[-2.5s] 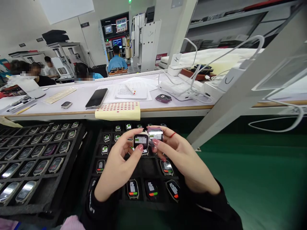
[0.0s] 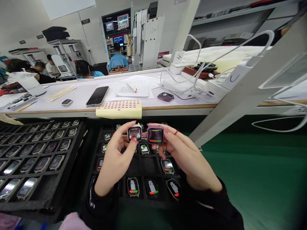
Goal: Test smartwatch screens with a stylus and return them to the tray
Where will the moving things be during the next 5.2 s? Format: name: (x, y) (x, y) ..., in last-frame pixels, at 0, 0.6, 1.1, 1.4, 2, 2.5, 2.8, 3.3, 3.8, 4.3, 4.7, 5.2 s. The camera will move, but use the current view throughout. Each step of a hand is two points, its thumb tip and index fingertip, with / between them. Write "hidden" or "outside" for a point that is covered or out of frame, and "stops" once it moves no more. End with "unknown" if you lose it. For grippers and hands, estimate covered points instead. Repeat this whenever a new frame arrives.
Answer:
silver smartwatch: (135, 133) (133, 134) (133, 135) (134, 135) (135, 139) (133, 163) stops
purple smartwatch: (155, 135) (156, 134) (156, 134) (156, 135) (163, 133) (160, 135) (148, 140) (120, 142) (104, 138) (105, 133) stops
left hand: (136, 137)/(135, 123) (137, 138)/(134, 123) (136, 137)/(136, 125) (137, 138)/(136, 125) (140, 149)/(136, 129) (137, 168)/(136, 150) (151, 155)/(134, 127) (125, 141)/(125, 130) (108, 139)/(106, 128) (109, 139)/(105, 122) stops
right hand: (159, 127)/(147, 125) (161, 127)/(150, 125) (162, 127)/(150, 125) (162, 127)/(149, 125) (170, 125)/(155, 123) (168, 128)/(152, 125) (153, 134)/(143, 131) (133, 117)/(133, 116) (120, 111)/(120, 110) (120, 111)/(121, 111) (119, 111)/(120, 111) (118, 111)/(119, 111)

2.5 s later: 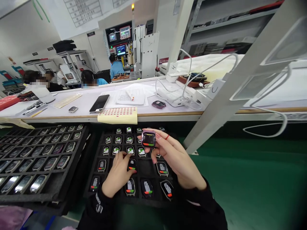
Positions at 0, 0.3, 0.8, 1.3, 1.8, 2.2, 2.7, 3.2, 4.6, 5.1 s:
purple smartwatch: (149, 139) (140, 142) (117, 144) (104, 140) (105, 137) (105, 136) (106, 136) (105, 136) (107, 138) (109, 138)
left hand: (134, 169)/(134, 153) (143, 156)/(130, 131) (121, 143)/(121, 134) (107, 141)/(106, 132) (109, 141)/(105, 127) (109, 141)/(105, 125) (110, 141)/(104, 125) (110, 141)/(104, 125) (110, 141)/(106, 125) (112, 144)/(108, 126)
right hand: (153, 132)/(143, 130) (142, 138)/(137, 135) (128, 123)/(129, 122) (119, 117)/(119, 116) (119, 117)/(120, 117) (118, 117)/(119, 117) (117, 117)/(118, 117) (117, 118)/(117, 115) (105, 131)/(108, 133) (124, 93)/(128, 93)

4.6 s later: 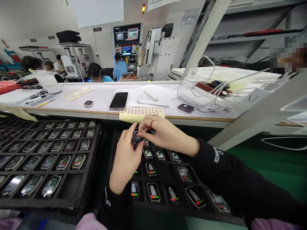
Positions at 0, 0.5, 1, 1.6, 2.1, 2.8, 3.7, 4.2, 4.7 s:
purple smartwatch: (137, 137) (143, 138) (155, 143) outside outside outside stops
white stylus pen: (151, 95) (148, 93) (194, 98) outside outside outside outside outside outside
small red and white sticker: (138, 136) (144, 136) (156, 143) outside outside outside stops
left hand: (140, 141)/(136, 122) (147, 144)/(144, 123) (159, 152)/(156, 128) outside/(196, 229) outside/(191, 223) outside/(191, 226) stops
right hand: (140, 129)/(143, 131) (146, 91)/(150, 91) (174, 96)/(177, 102) (249, 222)/outside (209, 226)/outside (203, 225)/outside (207, 227)/outside (208, 228)/outside (209, 228)/outside

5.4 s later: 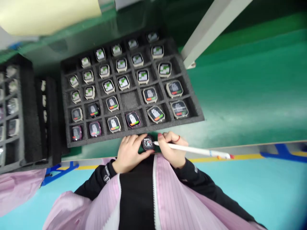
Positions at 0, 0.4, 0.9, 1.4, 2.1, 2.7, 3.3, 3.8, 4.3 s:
purple smartwatch: (148, 143) (137, 151) outside outside stops
white stylus pen: (194, 150) (206, 152) (200, 153) (250, 145) outside outside stops
small red and white sticker: (149, 142) (138, 150) outside outside stops
silver smartwatch: (76, 96) (76, 96) (76, 96) (76, 96) (76, 96) (76, 100) (80, 97) (73, 90) (87, 62)
silver smartwatch: (165, 69) (165, 69) (165, 69) (165, 69) (165, 69) (158, 69) (160, 72) (168, 54) hidden
left hand: (152, 151)/(146, 136) (146, 165)/(140, 152) outside (107, 97)/(124, 89) (126, 173)/(135, 158) (68, 100)/(75, 98) (81, 99)/(74, 91) (67, 97)/(60, 80) unknown
right hand: (158, 135)/(169, 148) (171, 135)/(175, 149) (171, 135)/(173, 147) (181, 137)/(179, 141) outside (156, 65)/(160, 76) (156, 63)/(161, 70) (169, 36)/(159, 54) unknown

